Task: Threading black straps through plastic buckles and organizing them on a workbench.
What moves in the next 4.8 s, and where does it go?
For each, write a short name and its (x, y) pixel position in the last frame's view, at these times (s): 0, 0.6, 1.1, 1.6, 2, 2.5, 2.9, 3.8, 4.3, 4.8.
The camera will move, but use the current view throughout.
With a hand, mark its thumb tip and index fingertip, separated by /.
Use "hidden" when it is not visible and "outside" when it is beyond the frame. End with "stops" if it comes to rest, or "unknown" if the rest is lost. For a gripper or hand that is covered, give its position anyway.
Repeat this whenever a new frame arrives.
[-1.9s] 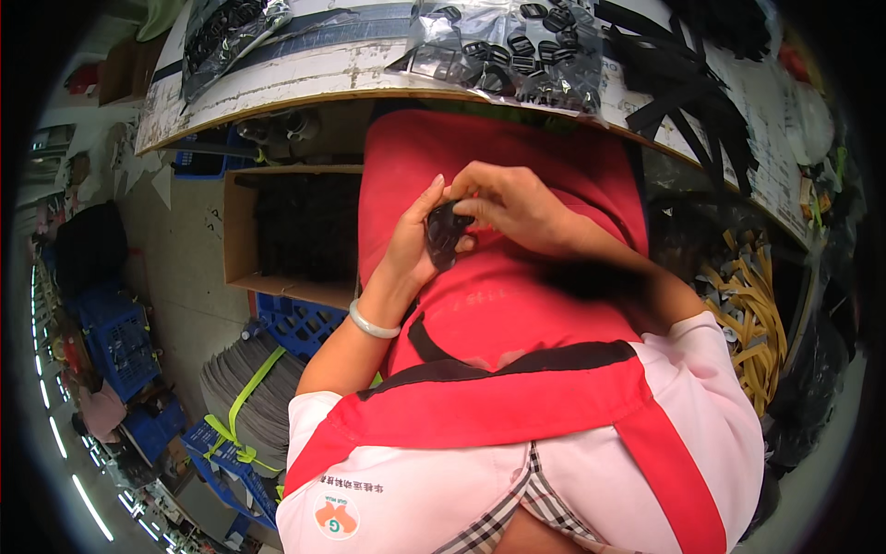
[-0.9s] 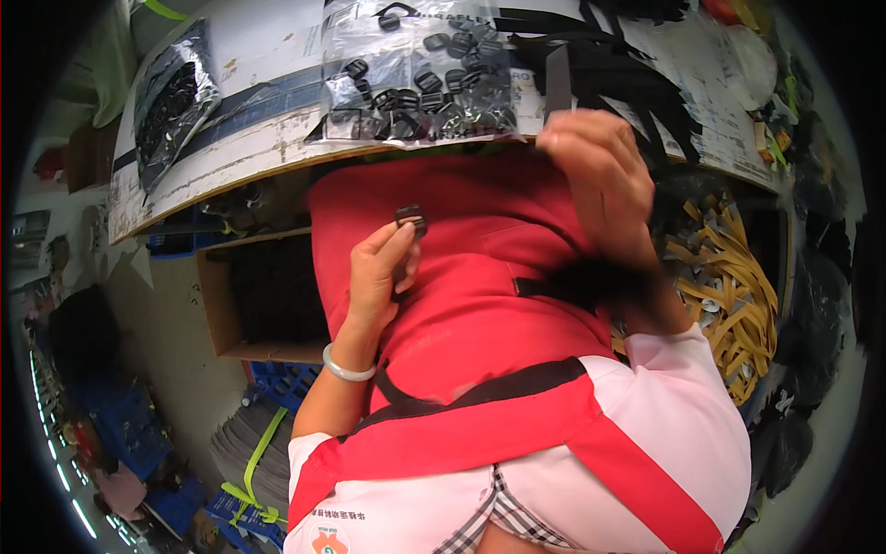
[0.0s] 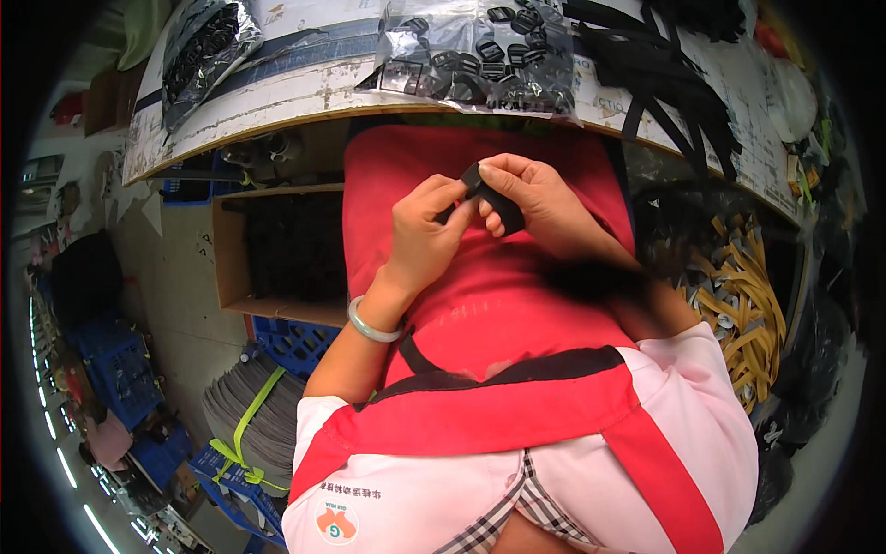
black webbing strap: (504, 208) (483, 193) (478, 201) (333, 201) hidden hidden hidden hidden hidden hidden
black webbing strap: hidden hidden hidden hidden hidden hidden (609, 60) (522, 205) (514, 205) (480, 188)
handful of black plastic buckles: (443, 215) (433, 200) (429, 209) (232, 320) (419, 214) (418, 231) (436, 223) (441, 198) (449, 213) (429, 194)
black plastic buckle: hidden hidden hidden hidden hidden (427, 184) (451, 183) (478, 168) (475, 167) (460, 159)
left hand: (473, 200)/(476, 175) (469, 185)/(473, 175) (468, 194)/(469, 177) (214, 268)/(211, 249) (404, 157)/(413, 147) (426, 187)/(431, 183) (440, 183)/(450, 188) (475, 185)/(472, 177) (473, 190)/(472, 178) (456, 167)/(462, 163)
right hand: (493, 167)/(482, 174) (505, 187)/(494, 173) (499, 170)/(488, 171) (446, 190)/(447, 199) (428, 230)/(438, 234) (467, 191)/(467, 192) (607, 53)/(616, 39) (510, 176)/(508, 192) (499, 160)/(487, 167) (495, 194)/(502, 199)

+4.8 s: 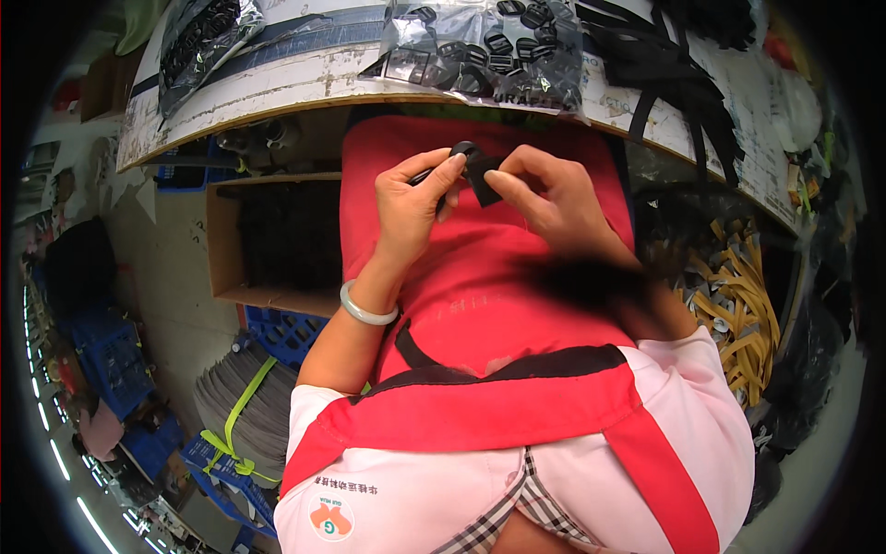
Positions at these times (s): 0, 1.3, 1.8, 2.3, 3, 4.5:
black webbing strap: (642, 112) (642, 112) (642, 112) (628, 84) (517, 228) (485, 211)
handful of black plastic buckles: (431, 187) (412, 232) (426, 230) (441, 233) (434, 215) (426, 204)
black plastic buckle: hidden (435, 223) (444, 198) (467, 197) (475, 182) (478, 179)
left hand: (460, 161)/(465, 157) (404, 179)/(442, 189) (434, 188)/(443, 208) (458, 191)/(468, 204) (472, 197)/(475, 181) (462, 186)/(466, 176)
right hand: (499, 190)/(506, 195) (444, 223)/(442, 226) (584, 140)/(585, 114) (582, 131)/(580, 121) (496, 183)/(492, 200) (487, 189)/(495, 205)

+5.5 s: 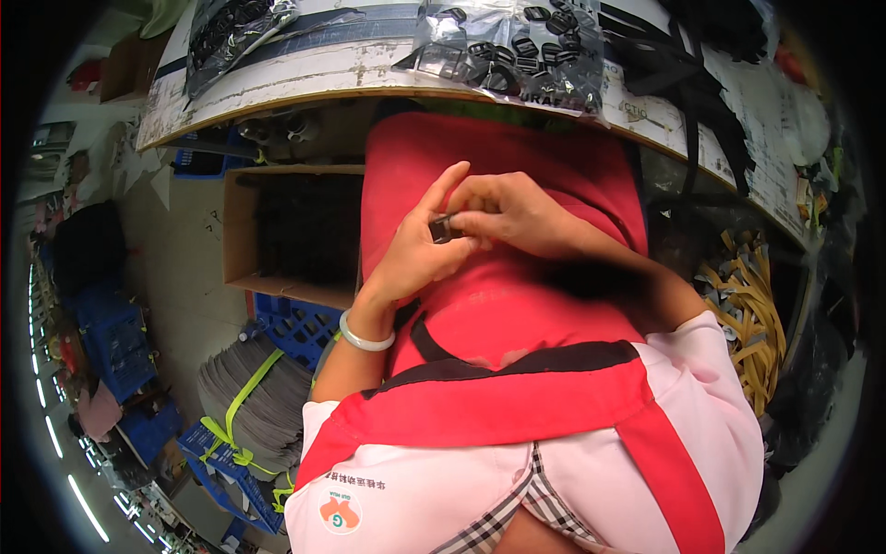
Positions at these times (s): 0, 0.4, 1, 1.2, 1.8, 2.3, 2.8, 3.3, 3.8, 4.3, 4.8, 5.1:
black webbing strap: (692, 145) (692, 145) (727, 178) (797, 190) (544, 198) (537, 203) (589, 192) (523, 184) (371, 203) hidden hidden hidden
black webbing strap: hidden hidden hidden hidden hidden hidden hidden hidden (646, 89) (616, 186) (524, 213) (525, 204)
handful of black plastic buckles: hidden hidden hidden hidden hidden hidden (478, 203) (462, 184) (249, 261) (419, 197) (448, 208) hidden
black plastic buckle: (443, 229) (463, 212) (489, 190) (492, 191) (510, 168) (512, 167) (510, 165) (515, 167) (258, 209) hidden hidden hidden
left hand: (469, 246)/(459, 172) (479, 210)/(484, 204) (480, 187)/(490, 195) (487, 190)/(496, 200) (506, 185)/(509, 169) (505, 186)/(508, 170) (495, 165)/(507, 164) (500, 177)/(506, 165) (234, 230)/(243, 218) (444, 191)/(450, 185) (481, 222)/(473, 165) (473, 191)/(474, 174)
right hand: (461, 220)/(455, 217) (496, 197)/(492, 195) (735, 199)/(724, 200) (804, 194)/(804, 200) (535, 181)/(529, 193) (534, 167)/(526, 170) (527, 185)/(531, 175) (528, 165)/(525, 180) (644, 95)/(639, 73) (610, 152)/(595, 127) (482, 185)/(481, 193) (496, 164)/(490, 174)

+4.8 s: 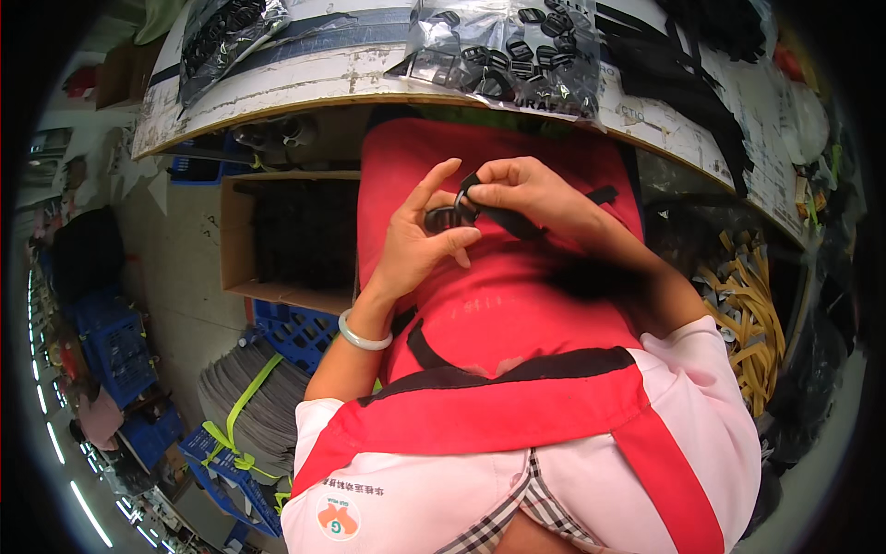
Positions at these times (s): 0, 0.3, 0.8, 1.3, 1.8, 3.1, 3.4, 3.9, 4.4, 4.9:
black webbing strap: (515, 222) (516, 212) (515, 224) (517, 226) (509, 222) (479, 198) (476, 201) (331, 204) hidden hidden
black plastic buckle: (465, 208) (465, 193) (471, 177) (473, 183) (469, 182) (470, 180) (475, 198) hidden hidden hidden
black plastic buckle: hidden (420, 207) (437, 207) (439, 208) (449, 221) (429, 203) (334, 235) (240, 275) (447, 186) (454, 197)
left hand: (472, 232)/(463, 174) (463, 201)/(464, 184) (467, 193)/(459, 154) (471, 199)/(446, 144) (455, 180)/(472, 192) (464, 188)/(468, 175) (461, 202)/(468, 192) (234, 256)/(236, 244) (442, 189)/(452, 181) (451, 200)/(460, 204)
right hand: (472, 195)/(472, 203) (486, 173)/(481, 183) (488, 175)/(482, 181) (486, 172)/(484, 155) (483, 190)/(476, 182) (492, 188)/(489, 177) (486, 185)/(481, 198) (634, 99)/(632, 75) (667, 81)/(668, 70) (598, 94)/(596, 89)

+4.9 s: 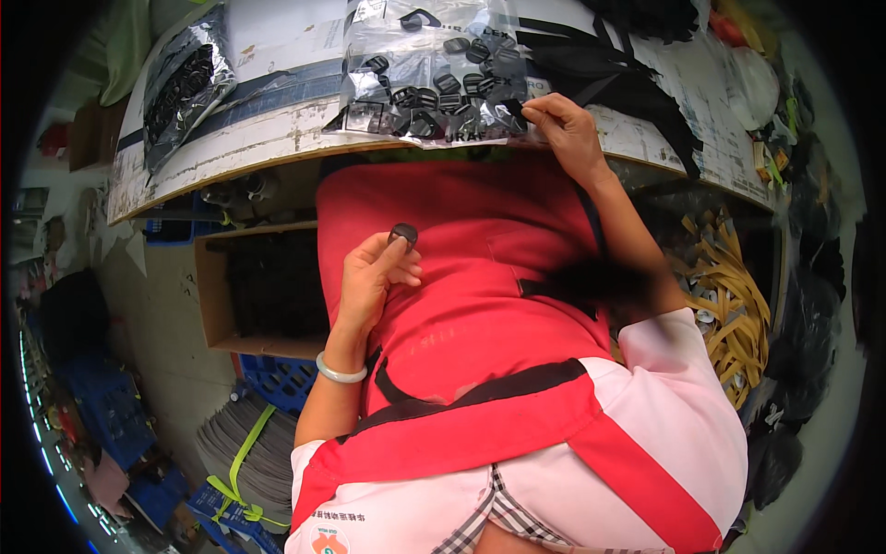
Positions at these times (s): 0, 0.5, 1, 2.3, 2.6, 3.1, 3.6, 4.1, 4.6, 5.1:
black webbing strap: (581, 97) (536, 73) (460, 271) (444, 237) (438, 245) (439, 260) (324, 278) hidden hidden hidden
black plastic buckle: (403, 237) (401, 231) (422, 220) (418, 216) (421, 219) (431, 233) (237, 280) hidden hidden hidden
left hand: (401, 241)/(410, 243) (409, 232)/(409, 231) (429, 236)/(426, 223) (408, 222)/(413, 212) (413, 228)/(412, 213) (424, 249)/(427, 236) (230, 287)/(216, 275) (445, 78)/(434, 55) (509, 68)/(492, 37) (488, 66)/(479, 61)
right hand: (528, 112)/(526, 107) (542, 70)/(540, 66) (453, 243)/(456, 241) (448, 236)/(444, 227) (443, 227)/(448, 216) (440, 215)/(440, 226) (426, 252)/(416, 231) (439, 250)/(426, 241) (442, 242)/(431, 237) (442, 241)/(432, 238)

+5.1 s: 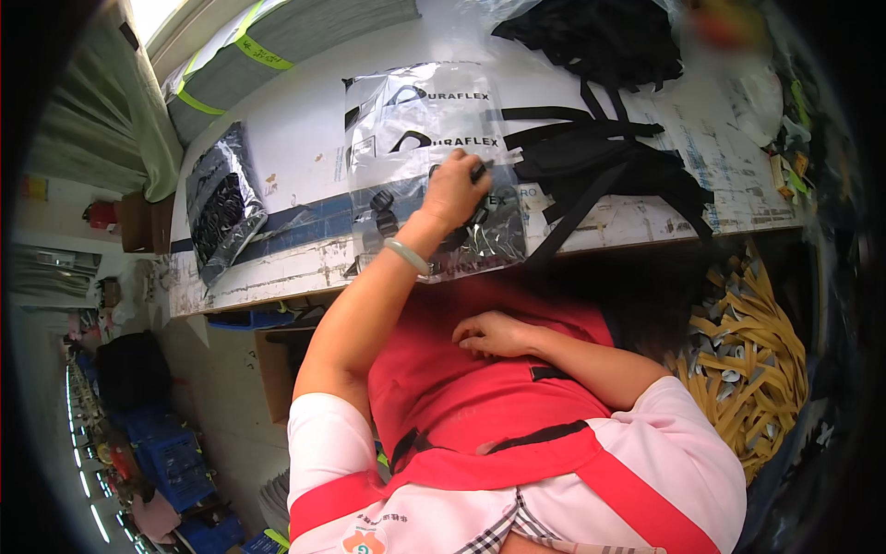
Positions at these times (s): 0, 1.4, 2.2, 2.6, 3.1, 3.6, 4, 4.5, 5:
black webbing strap: (566, 224) (566, 224) (577, 221) (508, 391) (488, 372) (498, 367) (490, 362) (488, 360) (458, 351)
handful of black plastic buckles: (476, 172) (443, 379) (448, 373) (451, 364) (447, 375) (447, 360) (441, 356) (441, 361) (438, 369)
black plastic buckle: hidden (459, 370) (448, 337) (449, 329) (449, 334) (465, 340) (457, 332) (454, 333) (448, 326)
left hand: (486, 176)/(478, 170) (437, 343)/(458, 341) (438, 340)/(453, 340) (438, 333)/(455, 336) (444, 335)/(460, 338) (463, 351)/(465, 342) (456, 345)/(456, 336) (455, 346)/(453, 338) (440, 334)/(448, 325)
right hand: (466, 347)/(459, 343) (472, 370)/(470, 364) (548, 266)/(542, 256) (490, 365)/(472, 353) (470, 351)/(473, 357) (472, 338)/(476, 347) (467, 329)/(468, 336) (461, 327)/(459, 330) (463, 355)/(456, 352)

